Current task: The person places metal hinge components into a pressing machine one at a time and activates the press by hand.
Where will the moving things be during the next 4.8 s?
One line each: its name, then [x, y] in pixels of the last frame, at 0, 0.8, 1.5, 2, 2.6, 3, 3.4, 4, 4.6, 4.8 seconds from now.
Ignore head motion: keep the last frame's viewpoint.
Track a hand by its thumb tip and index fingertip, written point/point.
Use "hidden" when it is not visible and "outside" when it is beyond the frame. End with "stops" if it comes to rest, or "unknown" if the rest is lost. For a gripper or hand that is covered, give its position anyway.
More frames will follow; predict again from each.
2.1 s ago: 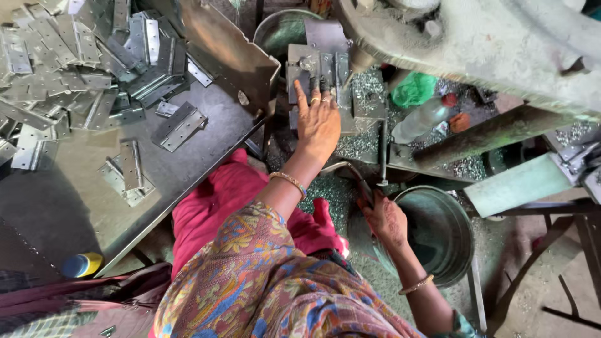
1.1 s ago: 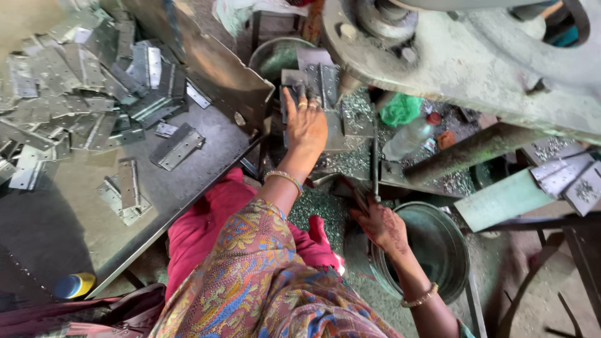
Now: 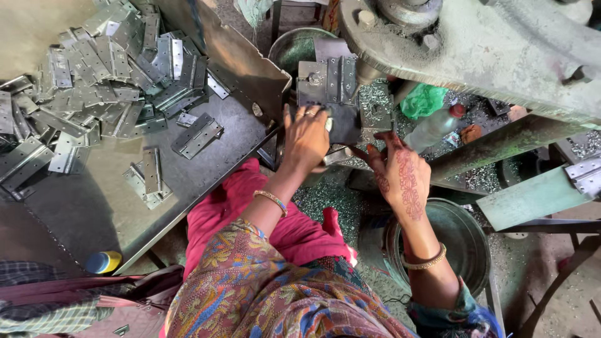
curved metal press lever: [361, 154] [359, 162] [363, 166] [356, 164] [366, 168] [364, 169] [358, 163] [370, 179] [370, 179] [369, 174]
steel butt hinge: [151, 170] [151, 170] [151, 170] [151, 170] [152, 173] [163, 171] [175, 171] [346, 131] [353, 145] [356, 153]
dark open steel hinge: [194, 133] [194, 133] [203, 144] [201, 159] [205, 168] stops
left hand: [323, 128]/[326, 113] [215, 157]/[194, 142] [205, 144]/[198, 136] [212, 171]/[209, 169] [156, 185]/[148, 178] [163, 182]/[160, 175] [176, 185]/[172, 181] [355, 162]/[353, 139] [346, 171]/[345, 152] [341, 169]/[345, 157]
right hand: [368, 151]/[380, 141] [377, 157]/[384, 151] [382, 161]/[389, 157] [373, 158]/[378, 151] [387, 162]/[392, 158] [381, 158]/[390, 156] [374, 157]/[382, 154] [355, 183]/[371, 138] [364, 187]/[367, 151] [377, 177]/[366, 163]

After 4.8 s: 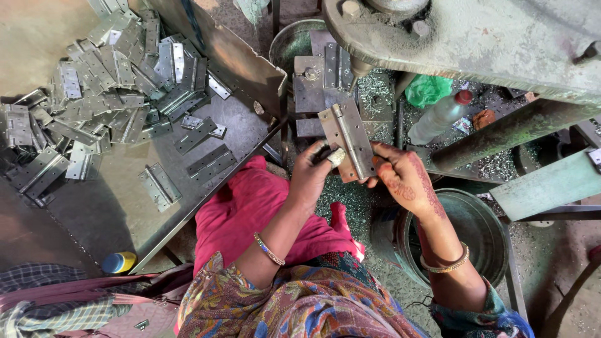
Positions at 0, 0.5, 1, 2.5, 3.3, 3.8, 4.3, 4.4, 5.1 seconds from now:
curved metal press lever: [364, 161] [362, 147] [361, 146] [365, 160] [366, 160] [371, 177] stops
steel butt hinge: [338, 66] [338, 66] [338, 66] [338, 66] [340, 58] [337, 53] [331, 36] [333, 37] [336, 38]
steel butt hinge: [347, 141] [323, 126] [340, 108] [337, 106] [338, 100] [336, 98] [332, 78] [335, 80] [337, 80]
left hand: [337, 158]/[341, 146] [314, 135]/[309, 121] [334, 140]/[329, 121] [338, 130]/[333, 112] [342, 126]/[335, 111] [339, 123]/[333, 111] [334, 109]/[330, 94] [337, 112]/[332, 99] [335, 115]/[332, 102]
right hand: [371, 163]/[360, 151] [376, 145]/[381, 136] [369, 151]/[372, 142] [371, 186]/[388, 177] [373, 184]/[388, 175] [371, 198]/[388, 186] stops

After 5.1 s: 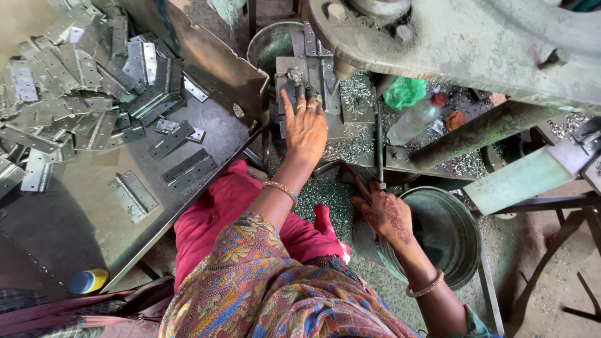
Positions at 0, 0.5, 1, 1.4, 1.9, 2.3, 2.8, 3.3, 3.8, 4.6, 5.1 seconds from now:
curved metal press lever: [354, 176] [354, 177] [356, 177] [352, 167] [354, 171] [357, 172] [350, 157] [351, 156] [350, 156] [352, 160] [353, 171]
steel butt hinge: [317, 39] [304, 27] hidden hidden hidden hidden hidden hidden hidden hidden hidden
left hand: [319, 116]/[315, 103] [317, 115]/[313, 103] [316, 115]/[313, 102] [323, 124]/[319, 111] [322, 122]/[318, 110] [319, 111]/[313, 97] [321, 116]/[318, 105] [320, 116]/[316, 102] [321, 119]/[316, 105] [320, 108]/[315, 99] [314, 103]/[310, 93]
right hand: [356, 197]/[371, 189] [355, 198]/[370, 192] [360, 196]/[375, 190] [360, 192]/[375, 184] [364, 195]/[375, 186] [364, 191]/[376, 183] [362, 179]/[375, 171] [361, 179]/[376, 169] [359, 180]/[374, 172] [364, 182]/[373, 172] [361, 196]/[373, 183]

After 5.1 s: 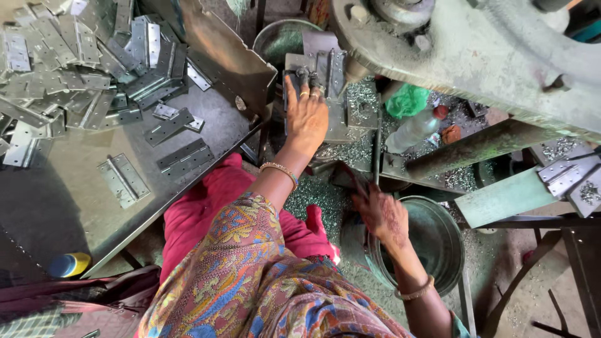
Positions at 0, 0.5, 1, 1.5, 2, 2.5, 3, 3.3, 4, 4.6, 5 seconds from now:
curved metal press lever: [352, 176] [350, 164] [348, 164] [347, 163] [353, 176] [352, 173] [351, 176] [350, 174] [353, 168] [357, 170] [355, 180]
steel butt hinge: [330, 75] [336, 124] [336, 104] [319, 106] [318, 105] [321, 103] [322, 109] [323, 114] [326, 110] [330, 110] [324, 103]
left hand: [321, 104]/[317, 95] [321, 129]/[327, 125] [338, 122]/[334, 119] [328, 125]/[324, 105] [323, 129]/[322, 113] [323, 125]/[318, 106] [324, 134]/[321, 121] [325, 137]/[322, 123] [329, 136]/[325, 122] [334, 135]/[329, 121] [329, 129]/[322, 116]
right hand: [358, 200]/[371, 189] [351, 178]/[363, 169] [351, 179]/[362, 168] [351, 182]/[364, 172] [354, 193]/[369, 185] [354, 197]/[366, 187] [354, 196]/[367, 185] [351, 196]/[367, 186] [356, 188]/[372, 182] [358, 191]/[375, 185] [358, 207]/[364, 196]

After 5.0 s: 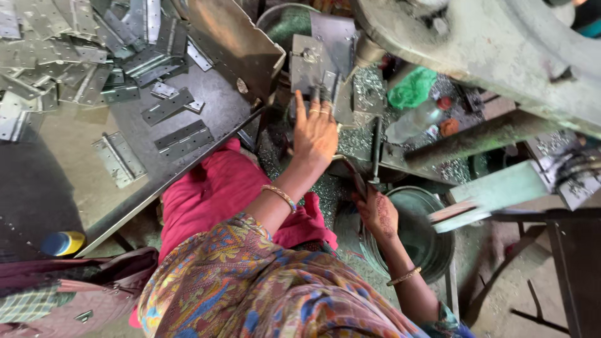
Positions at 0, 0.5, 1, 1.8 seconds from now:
curved metal press lever: [355, 175] [352, 181] [356, 159] [354, 180]
right hand: [356, 201]/[362, 191] [355, 204]/[364, 193] [359, 178]/[372, 167] [353, 205]/[361, 197]

